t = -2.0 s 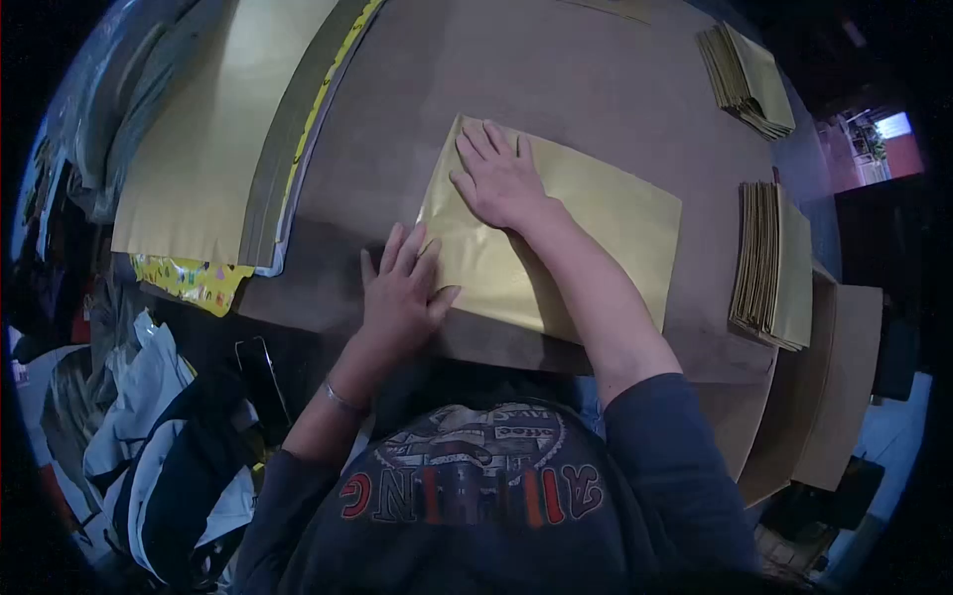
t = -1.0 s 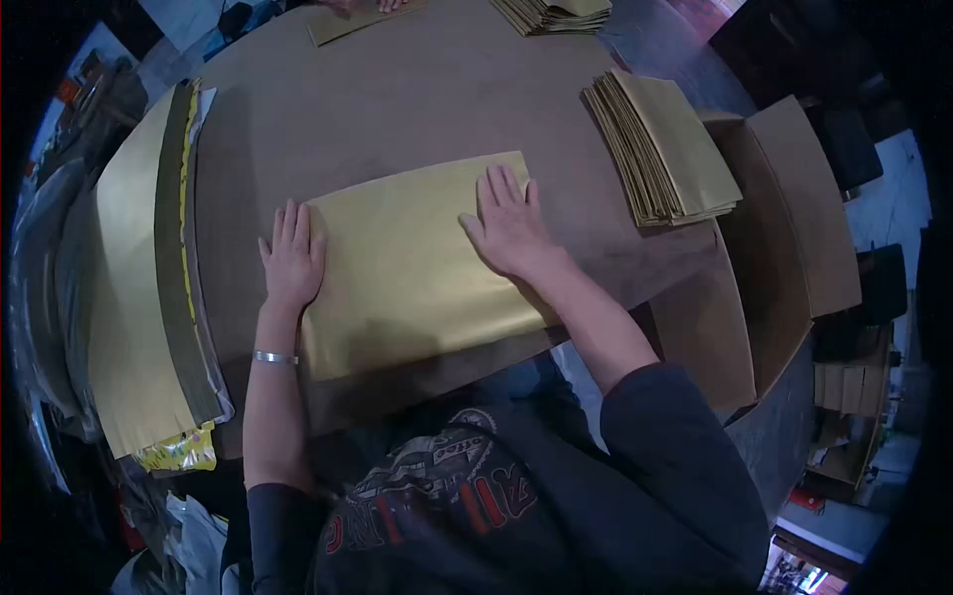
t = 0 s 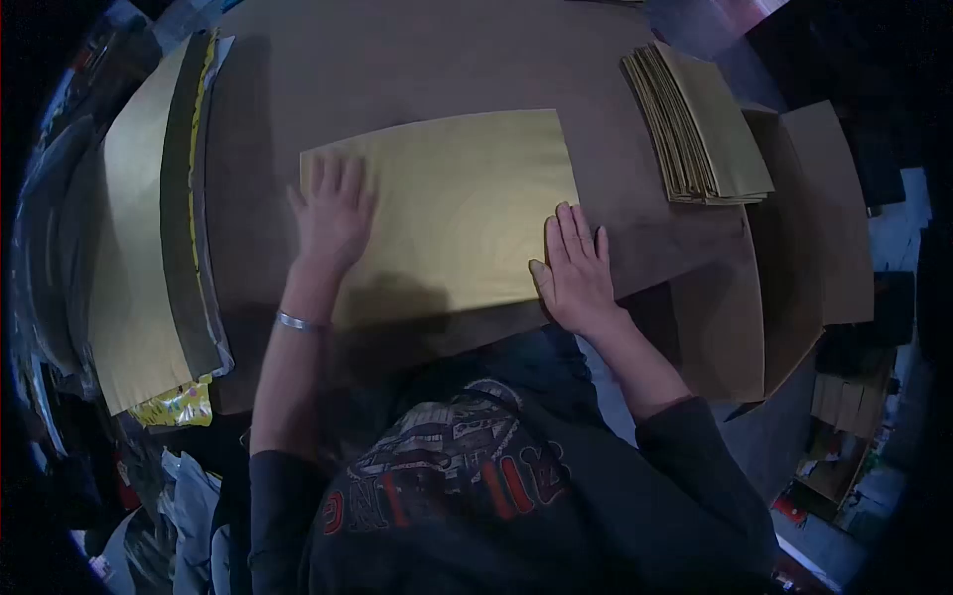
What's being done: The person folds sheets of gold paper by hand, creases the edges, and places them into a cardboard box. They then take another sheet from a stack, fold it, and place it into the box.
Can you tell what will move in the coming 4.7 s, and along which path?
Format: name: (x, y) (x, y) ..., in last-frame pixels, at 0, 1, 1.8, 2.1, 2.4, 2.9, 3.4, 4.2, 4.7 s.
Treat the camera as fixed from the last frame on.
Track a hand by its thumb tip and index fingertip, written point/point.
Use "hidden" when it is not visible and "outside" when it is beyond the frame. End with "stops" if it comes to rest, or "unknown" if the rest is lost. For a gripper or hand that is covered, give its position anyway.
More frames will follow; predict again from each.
folded gold paper sheet: (447, 216) (438, 215) (429, 216) (426, 216) (390, 185) (414, 243) (430, 236) (407, 209) (411, 208)
left hand: (370, 192)/(353, 158) (357, 303)/(338, 254) (341, 327)/(340, 308) (358, 332)/(356, 314) (298, 300)/(293, 295) (323, 345)/(278, 300) (320, 334)/(325, 323) (344, 287)/(325, 266) (344, 282)/(319, 248)
right hand: (536, 264)/(554, 218) (374, 323)/(360, 272) (439, 318)/(437, 254) (427, 316)/(404, 286) (447, 242)/(427, 223) (498, 264)/(473, 238) (535, 265)/(512, 242) (518, 205)/(525, 211) (510, 187)/(524, 193)

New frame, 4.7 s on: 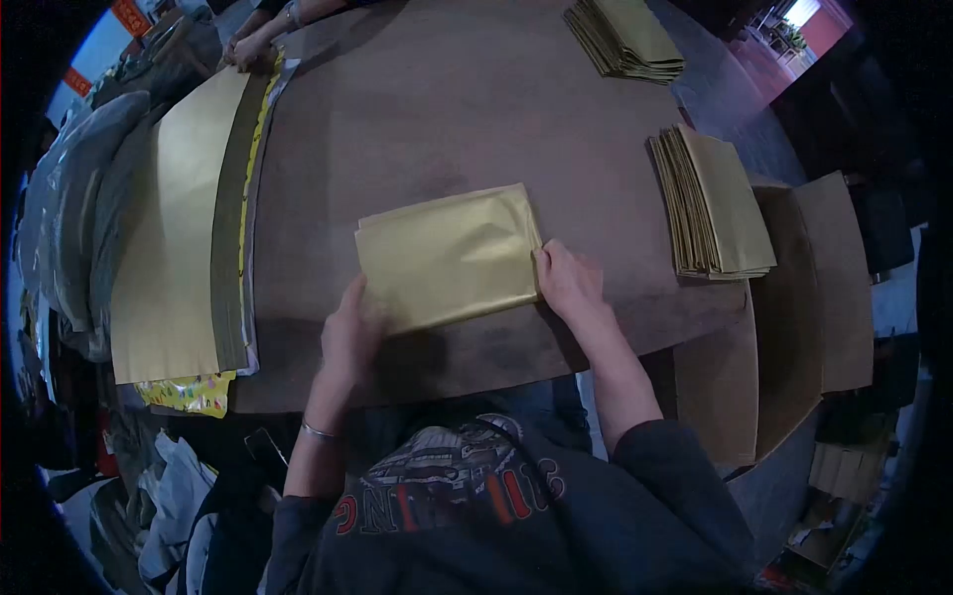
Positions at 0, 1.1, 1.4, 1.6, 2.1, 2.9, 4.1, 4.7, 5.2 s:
folded gold paper sheet: (450, 259) (454, 266) (451, 266) (451, 268) (443, 268) stops
left hand: (380, 314)/(362, 280) (400, 228)/(394, 225) (398, 227)/(396, 222) (397, 226)/(395, 223) (477, 286)/(471, 244) (424, 273)/(409, 232) (414, 337)/(380, 256) (407, 343)/(381, 254) (530, 364)/(524, 303)
right hand: (537, 252)/(549, 259) (540, 249)/(551, 259) (536, 248)/(551, 258) (519, 235)/(527, 221) (469, 253)/(468, 214) (456, 259)/(455, 218) (466, 238)/(479, 196) (504, 269)/(508, 231) (522, 261)/(525, 223)

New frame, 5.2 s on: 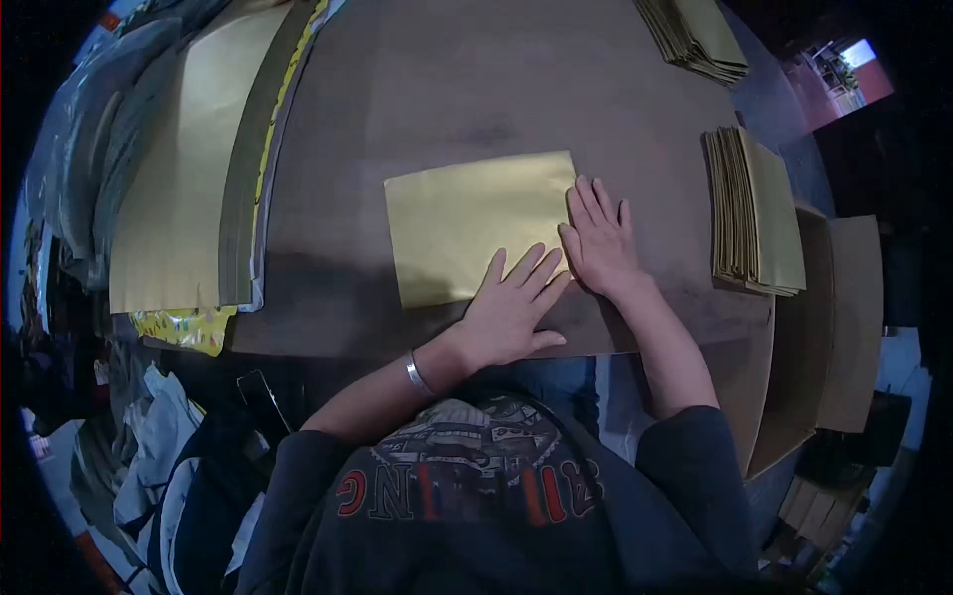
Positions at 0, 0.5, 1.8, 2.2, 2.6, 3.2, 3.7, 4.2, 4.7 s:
folded gold paper sheet: (479, 226) (469, 223) (505, 227) (773, 113) (794, 227) (787, 224) (787, 228) (786, 222) (768, 217)
left hand: (560, 338)/(564, 273) (453, 337)/(442, 280) (420, 295)/(420, 285) (369, 268)/(366, 266) (383, 269)/(378, 265) stops
right hand: (567, 229)/(574, 190) (461, 258)/(458, 215) (566, 282)/(568, 252) (853, 230)/(862, 224) (774, 260)/(780, 239) (764, 277)/(769, 258) (761, 289)/(767, 264) (763, 293)/(766, 261) (798, 256)/(809, 252)

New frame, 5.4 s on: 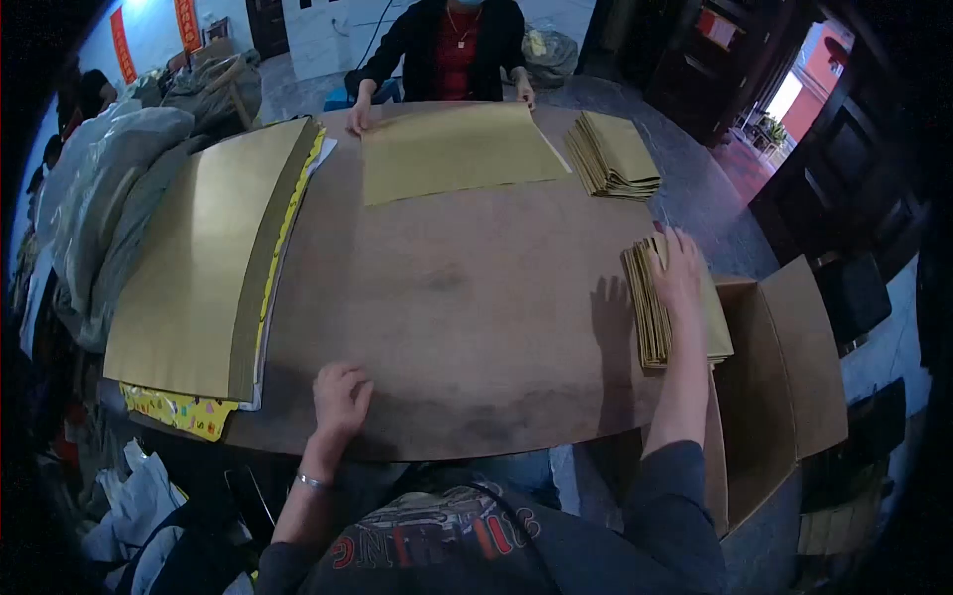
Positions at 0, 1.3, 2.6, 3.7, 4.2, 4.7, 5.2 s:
large gold paper sheet: (201, 260) (187, 301) (177, 297) (177, 295) (177, 291) (167, 289) (174, 296)
left hand: (368, 385)/(364, 379) (199, 365)/(198, 370) (190, 366)/(192, 381) (203, 366)/(197, 375) (192, 363)/(195, 374) (185, 385)/(188, 389) (206, 389)/(198, 380)
right hand: (657, 253)/(674, 228) (352, 411)/(329, 386) (237, 356)/(206, 339) (236, 358)/(223, 349) (221, 361)/(222, 361) (194, 335)/(200, 332) (212, 339)/(213, 336)

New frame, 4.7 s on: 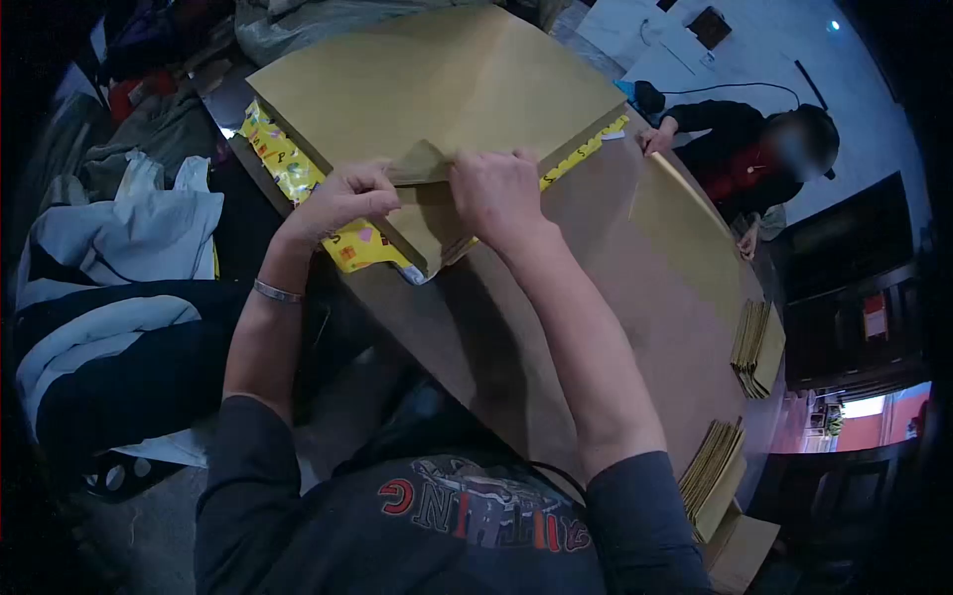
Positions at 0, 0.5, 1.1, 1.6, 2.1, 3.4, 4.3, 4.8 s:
large gold paper sheet: (439, 92) (433, 105) (437, 112) (431, 110) (442, 91) (466, 199) (517, 270) (661, 443)
left hand: (395, 203)/(388, 207) (412, 230)/(406, 210) (409, 222)/(397, 217) (408, 221)/(398, 215) (400, 224)/(412, 164) (517, 429)/(535, 396) (354, 149)/(349, 171) (298, 110)/(331, 101)
right hand: (458, 172)/(466, 176) (463, 193)/(466, 191) (484, 211)/(485, 196) (438, 245)/(437, 233) (434, 217)/(440, 213) (592, 231)/(591, 246) (652, 293)/(641, 310) (796, 473)/(799, 447)

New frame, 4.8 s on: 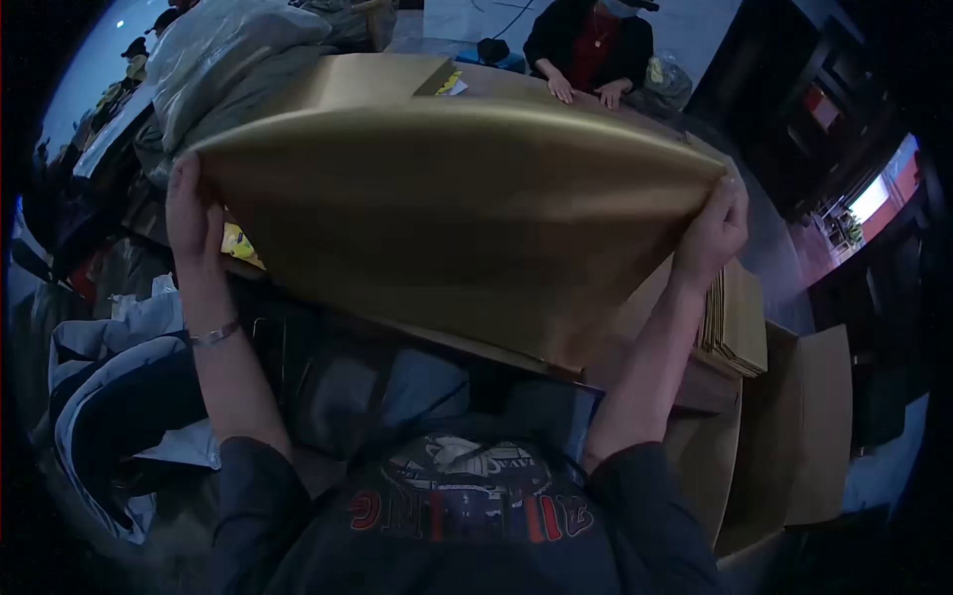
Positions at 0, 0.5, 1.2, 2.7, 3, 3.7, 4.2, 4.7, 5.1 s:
large gold paper sheet: (462, 201) (543, 236) (519, 281) (516, 263) (510, 268) (512, 273) stops
left hand: (186, 162)/(199, 152) (180, 102)/(205, 80) (401, 160)/(405, 163) (427, 190)/(422, 199) (433, 201)/(422, 202) (426, 215)/(421, 210) (431, 218)/(421, 209) (425, 219)/(416, 211) (421, 218)/(409, 212)
right hand: (728, 178)/(717, 163) (866, 194)/(845, 189) (647, 247)/(649, 262) (650, 237)/(647, 249) (649, 243)/(648, 252) (655, 255)/(656, 263) stops

